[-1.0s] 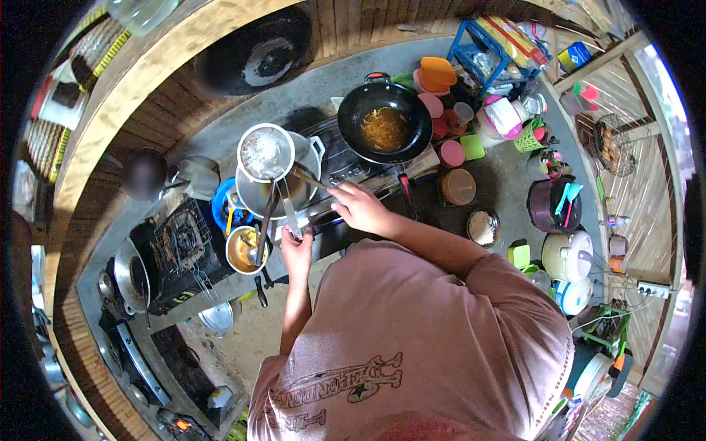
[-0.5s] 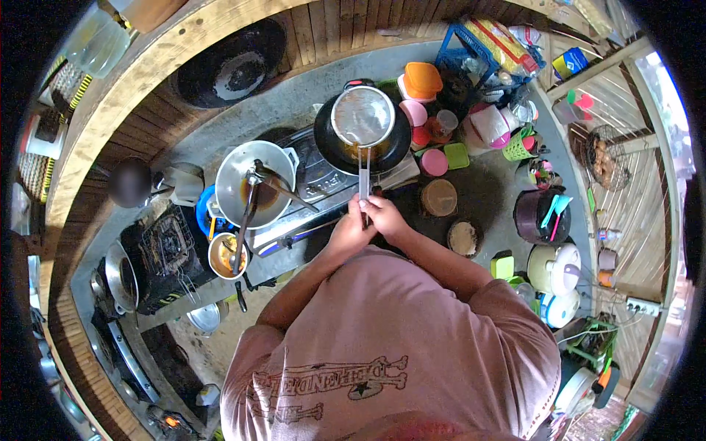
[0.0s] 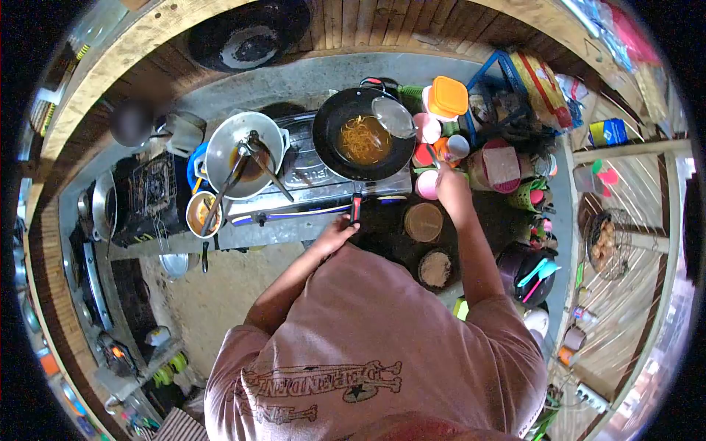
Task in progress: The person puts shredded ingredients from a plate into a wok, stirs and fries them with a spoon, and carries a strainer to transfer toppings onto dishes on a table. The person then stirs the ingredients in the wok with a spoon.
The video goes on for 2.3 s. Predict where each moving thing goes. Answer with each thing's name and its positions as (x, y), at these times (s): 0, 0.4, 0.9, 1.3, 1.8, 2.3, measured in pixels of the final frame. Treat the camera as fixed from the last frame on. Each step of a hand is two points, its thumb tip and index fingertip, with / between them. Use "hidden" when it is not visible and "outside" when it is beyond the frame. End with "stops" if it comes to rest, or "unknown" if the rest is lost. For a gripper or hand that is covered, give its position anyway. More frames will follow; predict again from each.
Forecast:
metal mesh strainer with handle: (397, 122) (369, 111) (382, 100) (376, 126) (380, 122) (372, 113)
left hand: (357, 222)/(352, 217) (357, 213)/(359, 219) (356, 208)/(354, 214) (353, 210)/(352, 217) stops
right hand: (441, 170)/(441, 167) (420, 139)/(418, 137) (442, 128)/(437, 120) (438, 138)/(431, 132) (445, 138)/(439, 131) (434, 113)/(431, 112)

